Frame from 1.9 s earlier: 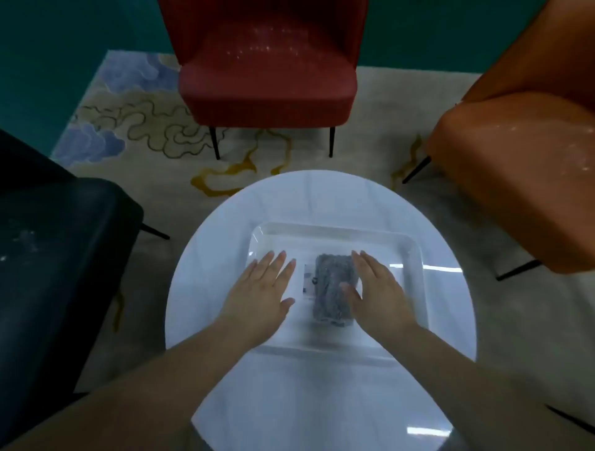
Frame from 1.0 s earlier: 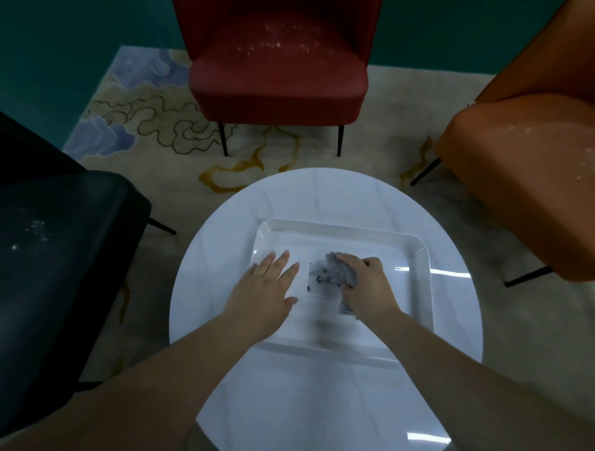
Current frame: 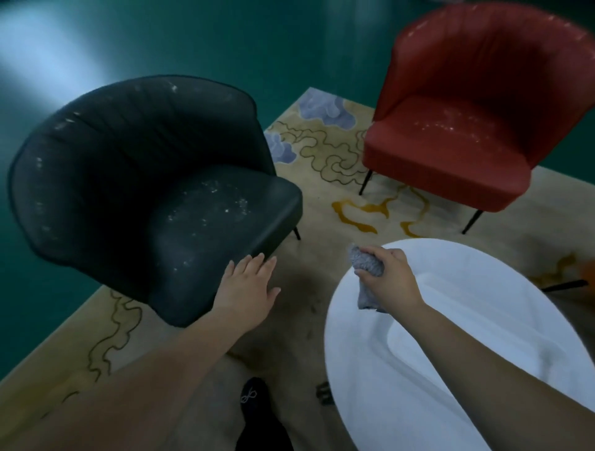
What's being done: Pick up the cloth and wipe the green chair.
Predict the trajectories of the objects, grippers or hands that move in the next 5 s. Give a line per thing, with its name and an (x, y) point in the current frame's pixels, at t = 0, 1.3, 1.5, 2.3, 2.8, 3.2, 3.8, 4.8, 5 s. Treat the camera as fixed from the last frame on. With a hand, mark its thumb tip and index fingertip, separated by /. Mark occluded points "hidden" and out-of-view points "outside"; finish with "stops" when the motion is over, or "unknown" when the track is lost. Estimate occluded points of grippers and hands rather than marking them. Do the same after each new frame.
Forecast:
gray cloth: (369, 272) (192, 200) (182, 218) (174, 263) (172, 258) (175, 270) (154, 251) (199, 221) (196, 245)
left hand: (280, 283)/(275, 250) (154, 247)/(137, 244) (158, 256)/(142, 255) (172, 280)/(157, 280) (172, 281)/(156, 279) (174, 285)/(154, 282) (176, 278)/(155, 277) (186, 257)/(168, 251) (188, 257)/(170, 251)
right hand: (356, 267)/(359, 245) (191, 207)/(184, 195) (182, 226)/(174, 214) (178, 266)/(169, 262) (177, 265)/(169, 260) (181, 278)/(171, 276) (154, 258)/(147, 254) (199, 223)/(195, 217) (198, 252)/(190, 246)

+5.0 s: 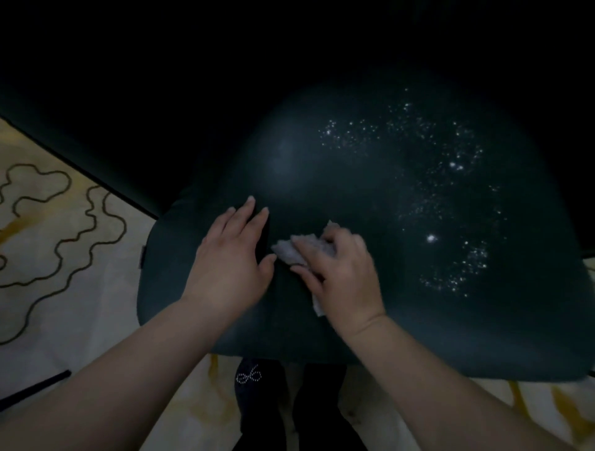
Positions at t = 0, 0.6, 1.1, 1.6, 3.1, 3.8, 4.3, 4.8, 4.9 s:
gray cloth: (310, 253) (394, 244) (429, 260) (499, 248) (516, 208) (455, 197) (443, 197) (376, 195) (388, 191)
left hand: (274, 253)/(262, 202) (322, 272)/(313, 215) (348, 269)/(344, 215) (366, 251)/(362, 202) (351, 240)/(348, 192) (345, 231)/(343, 182) (325, 240)/(311, 174) (338, 229)/(318, 167) (347, 228)/(324, 171)
right hand: (299, 263)/(300, 237) (382, 243)/(396, 219) (418, 265)/(424, 239) (489, 245)/(509, 227) (521, 205)/(537, 199) (449, 196)/(458, 180) (441, 196)/(461, 179) (369, 202)/(376, 174) (378, 200)/(384, 172)

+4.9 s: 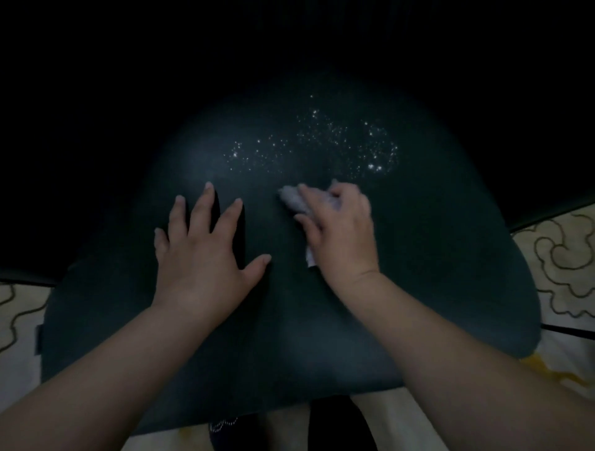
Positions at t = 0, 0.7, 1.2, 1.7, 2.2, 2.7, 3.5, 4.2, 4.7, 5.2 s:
gray cloth: (310, 206) (374, 160) (383, 127) (329, 134) (355, 81) (300, 121) (253, 129) (253, 133) (231, 201) (252, 222)
left hand: (271, 256)/(237, 197) (304, 250)/(268, 200) (289, 248)/(262, 198) (263, 200)/(220, 160) (238, 183)/(194, 148) (229, 197)/(190, 156) (196, 218)/(157, 180) (189, 247)/(147, 201) (190, 261)/(146, 213) (193, 252)/(161, 207)
right hand: (301, 217)/(301, 186) (372, 163)/(371, 138) (377, 128)/(380, 103) (326, 132)/(328, 115) (355, 71)/(365, 62) (292, 127)/(289, 108) (246, 132)/(247, 108) (248, 134)/(244, 111) (226, 207)/(225, 180) (250, 237)/(241, 206)

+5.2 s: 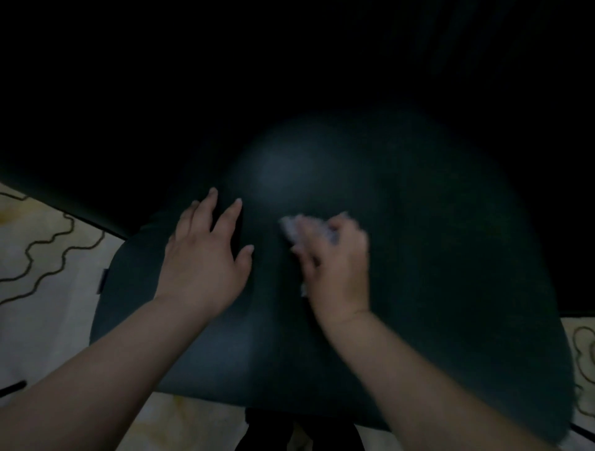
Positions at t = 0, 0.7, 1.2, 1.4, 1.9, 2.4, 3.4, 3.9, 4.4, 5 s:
gray cloth: (308, 234) (387, 127) (344, 225) (408, 210) (576, 25) hidden hidden outside outside outside
left hand: (249, 247)/(233, 198) (259, 223)/(243, 180) (265, 224)/(250, 175) (267, 223)/(253, 167) (214, 115)/outside unknown
right hand: (302, 248)/(302, 217) (388, 120)/(397, 102) (343, 239)/(332, 214) (402, 215)/(398, 188) (567, 2)/outside unknown

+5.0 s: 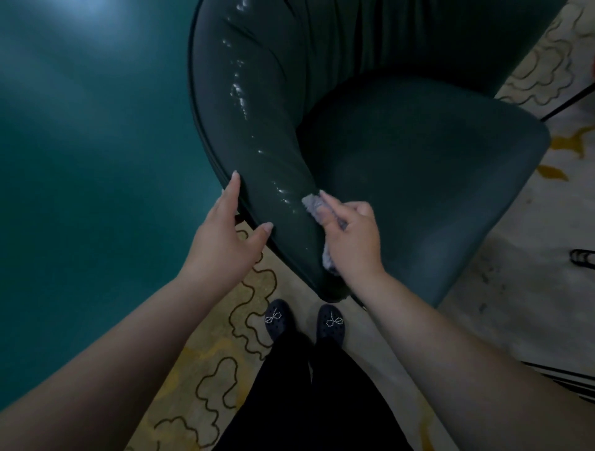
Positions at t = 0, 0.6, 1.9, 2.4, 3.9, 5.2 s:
gray cloth: (324, 223) (313, 209) (273, 138) (249, 103) (241, 23) outside
left hand: (271, 222)/(233, 168) (265, 215)/(225, 158) (230, 159)/(200, 91) (220, 137)/(190, 70) (218, 84)/(194, 25) outside
right hand: (322, 204)/(321, 189) (310, 191)/(310, 175) (261, 124)/(271, 108) (238, 88)/(247, 67) (229, 9)/outside outside

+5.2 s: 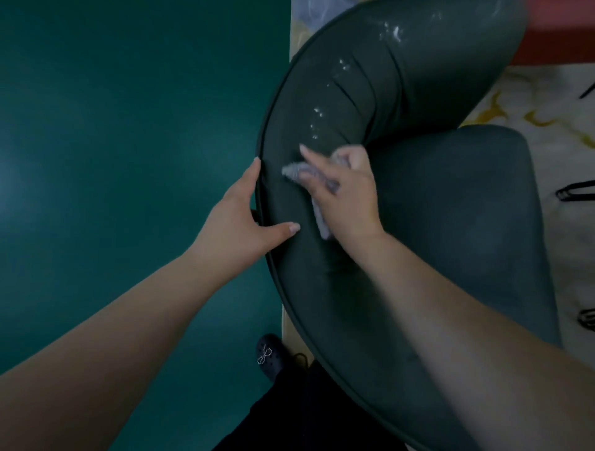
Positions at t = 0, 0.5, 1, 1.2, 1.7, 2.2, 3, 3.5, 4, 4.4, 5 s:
gray cloth: (318, 186) (316, 187) (318, 195) (319, 142) (326, 110) (337, 91) (361, 50) (366, 61) (383, 37) (411, 31) (440, 40)
left hand: (297, 225)/(257, 153) (298, 207)/(256, 135) (290, 189)/(249, 122) (291, 180)/(256, 114) (289, 144)/(281, 78) (295, 118)/(293, 53) (316, 92)/(309, 33) (329, 69)/(340, 16) (339, 49)/outside (352, 43)/outside (374, 36)/outside
right hand: (301, 172)/(304, 145) (310, 179)/(314, 154) (309, 188)/(311, 163) (314, 127)/(318, 106) (318, 93)/(329, 82) (325, 78)/(329, 69) (350, 30)/(356, 36) (357, 40)/(364, 46) (381, 16)/(387, 22) (413, 10)/(416, 15) (443, 23)/(444, 30)

